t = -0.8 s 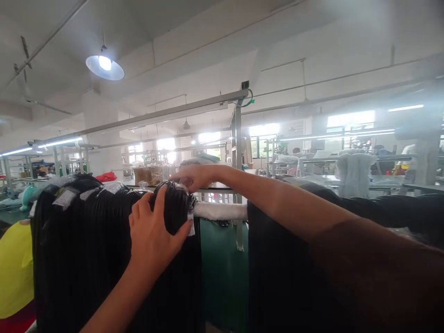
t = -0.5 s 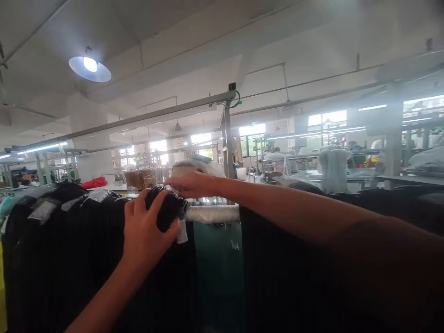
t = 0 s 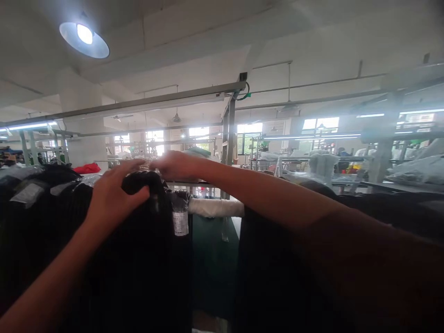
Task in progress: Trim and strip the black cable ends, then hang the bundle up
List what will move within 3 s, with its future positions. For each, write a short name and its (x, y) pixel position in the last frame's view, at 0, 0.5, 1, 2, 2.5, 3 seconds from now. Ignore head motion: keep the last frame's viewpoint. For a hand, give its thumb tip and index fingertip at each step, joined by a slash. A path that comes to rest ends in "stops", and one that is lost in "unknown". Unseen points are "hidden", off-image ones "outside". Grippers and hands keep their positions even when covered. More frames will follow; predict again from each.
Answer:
thick black cable bundle: (144, 252) (132, 278) stops
black cable bundle with white tag: (181, 264) (177, 296) (174, 276) (316, 230) hidden hidden
left hand: (151, 185)/(148, 162) (153, 220)/(159, 206) (198, 267)/(173, 237) (346, 147)/(336, 135) unknown
right hand: (170, 174)/(160, 174) (198, 208)/(173, 195) (185, 203)/(178, 205) (301, 128)/(295, 115) outside/(442, 122) (263, 196)/(251, 192)

